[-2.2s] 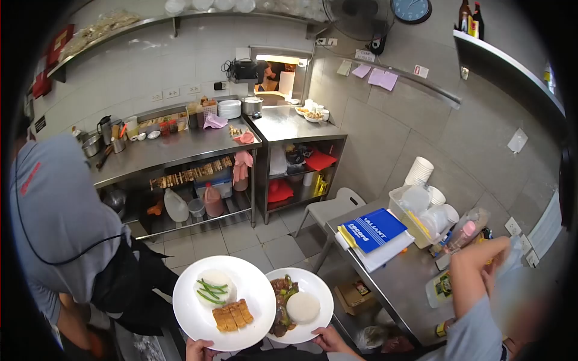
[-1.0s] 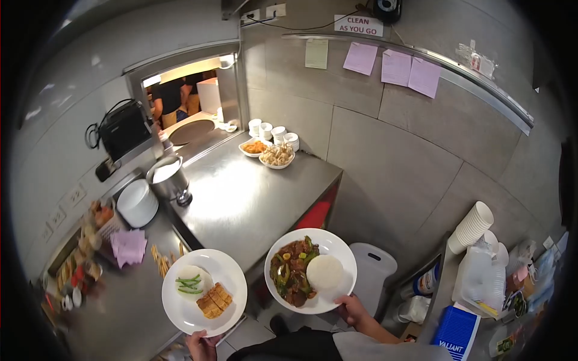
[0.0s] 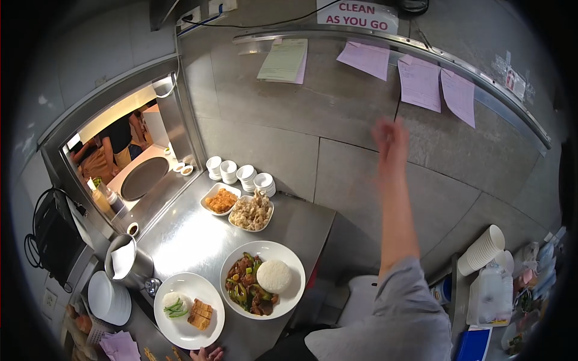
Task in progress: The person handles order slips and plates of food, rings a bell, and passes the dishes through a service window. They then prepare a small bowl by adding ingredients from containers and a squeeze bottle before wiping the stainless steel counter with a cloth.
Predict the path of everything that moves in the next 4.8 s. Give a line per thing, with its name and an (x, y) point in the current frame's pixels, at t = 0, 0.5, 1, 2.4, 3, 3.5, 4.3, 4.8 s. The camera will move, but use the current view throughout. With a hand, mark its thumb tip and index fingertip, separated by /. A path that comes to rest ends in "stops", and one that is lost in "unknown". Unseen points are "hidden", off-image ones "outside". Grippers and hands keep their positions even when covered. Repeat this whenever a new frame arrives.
white plate with fried pork, rice and green beans: (189, 310) (188, 312) (188, 312) (188, 312) (188, 312) (188, 312) (173, 268) (164, 205)
pink order slip: (365, 60) (315, 114) (217, 329) (215, 352) (217, 352) outside outside outside
left hand: (206, 352)/(204, 344) (208, 360)/(200, 355) outside outside/(201, 359) outside/(198, 354) outside outside outside
right hand: (394, 123)/(387, 124) (324, 142)/(320, 130) (232, 323)/(217, 319) (230, 343)/(214, 342) (231, 345)/(212, 339) (203, 295)/(190, 286) (196, 243)/(189, 242) (182, 204)/(181, 202)

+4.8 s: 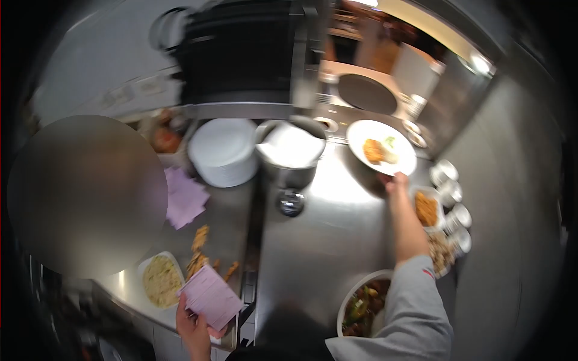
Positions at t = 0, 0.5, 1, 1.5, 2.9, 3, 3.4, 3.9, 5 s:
white plate with fried pork, rice and green beans: (381, 148) (380, 123) stops
white plate with beef stir-fry and rice: (372, 307) (372, 307) (375, 310) (357, 209) (366, 168) stops
pink order slip: (212, 297) (200, 280) (236, 299) (205, 320) (189, 307) (191, 301) (202, 283) (174, 195) (176, 203)
square white bowl of fried rice: (162, 280) (162, 280) (162, 280) (162, 280) (162, 280) (162, 280) (162, 280) (162, 280) (201, 305)
left hand: (204, 316)/(185, 294) (198, 304)/(180, 285) (218, 317)/(197, 290) (201, 339)/(174, 317) (192, 328)/(169, 307) (192, 322)/(170, 301) (190, 294)/(185, 274) (173, 199)/(164, 191) (186, 325)/(187, 313)
right hand: (396, 167)/(394, 162) (403, 197)/(400, 194) (398, 342)/(396, 330) (369, 252)/(369, 233) (285, 277)/(287, 257) (294, 305)/(296, 288) (306, 317)/(308, 305) (308, 313)/(311, 300) (346, 328)/(350, 319)

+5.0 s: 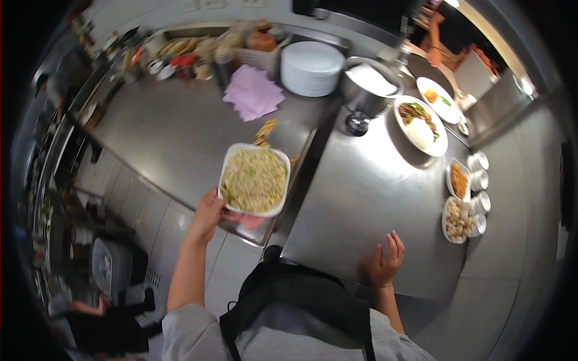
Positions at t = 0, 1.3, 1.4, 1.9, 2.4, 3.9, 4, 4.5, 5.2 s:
square white bowl of fried rice: (255, 180) (392, 198) (392, 197) (394, 199) stops
square white bowl of pale battered pieces: (456, 219) (437, 215) stops
square white bowl of orange fried food: (459, 180) (459, 180) (459, 180) (459, 181) (463, 225) (458, 225) stops
left hand: (226, 200)/(231, 189) (365, 205)/(366, 196) (365, 207)/(365, 196) (372, 212)/(369, 200) (376, 219)/(372, 203) (322, 246)/(328, 232) (320, 249)/(327, 233) (320, 248)/(327, 227) (326, 243)/(335, 224)
right hand: (382, 245)/(389, 235) (455, 225)/(453, 221) (463, 210)/(460, 209) (462, 193)/(456, 194) (468, 243)/(464, 243) (354, 262)/(356, 243) (352, 264)/(354, 245) (350, 264)/(352, 244) (354, 266)/(359, 246)

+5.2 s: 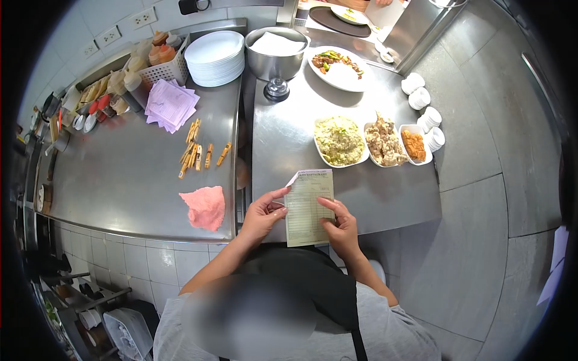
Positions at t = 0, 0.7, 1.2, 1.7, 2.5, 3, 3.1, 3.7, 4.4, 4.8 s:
pale green order slip: (310, 208) (278, 215) (271, 215) (239, 200) (82, 300) (52, 290) (48, 285) (44, 287) (58, 257) (164, 217)
bamboo steamer of dumplings: (43, 198) (43, 198) (43, 198) (43, 198) (43, 198) (43, 198) (43, 198) (53, 195) (151, 185) (284, 201)
left hand: (287, 212)/(287, 190) (257, 221)/(255, 199) (247, 221)/(245, 197) (222, 214)/(215, 192) (103, 300)/(93, 293) (76, 299)/(72, 300) (69, 295)/(66, 296) (61, 291)/(58, 293) (107, 259)/(99, 241) (174, 213)/(167, 186)
right hand: (324, 222)/(319, 201) (297, 227)/(290, 207) (285, 229)/(276, 208) (262, 209)/(249, 188) (101, 283)/(91, 279) (45, 211)/(47, 205) (42, 204)/(48, 198) (53, 187)/(58, 186) (173, 186)/(182, 189) (314, 207)/(318, 211)

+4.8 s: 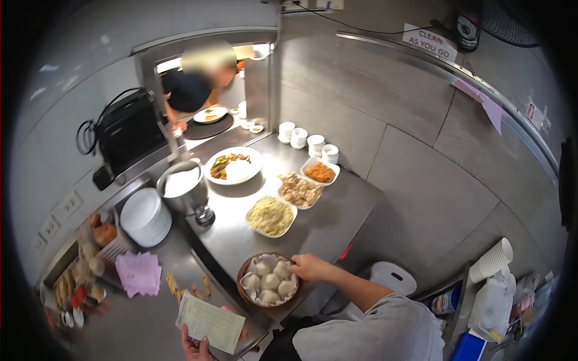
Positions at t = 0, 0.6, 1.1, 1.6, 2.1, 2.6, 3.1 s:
pale green order slip: (210, 323) (216, 278) (223, 267) (228, 257) (227, 256) (223, 259) (224, 264)
bamboo steamer of dumplings: (269, 281) (278, 268) stops
left hand: (207, 341)/(187, 327) (212, 297)/(193, 278) (220, 286)/(198, 270) (225, 278)/(203, 262) (221, 279)/(200, 263) (218, 282)/(197, 266) (218, 284)/(192, 269)
right hand: (290, 267)/(294, 268) (477, 99)/(477, 93) (459, 112)/(461, 102) (458, 119)/(461, 105) (457, 119)/(460, 106) (457, 118)/(460, 106) (456, 103)/(460, 88)

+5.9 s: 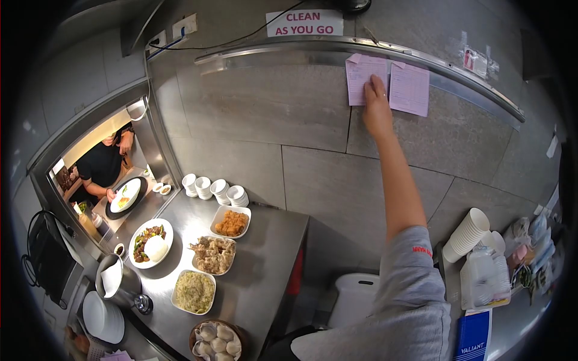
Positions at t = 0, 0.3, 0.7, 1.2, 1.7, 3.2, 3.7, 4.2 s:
empty white plate: (97, 315) (97, 315) (97, 315) (97, 315) (97, 315) (99, 324) (114, 342) (165, 333)

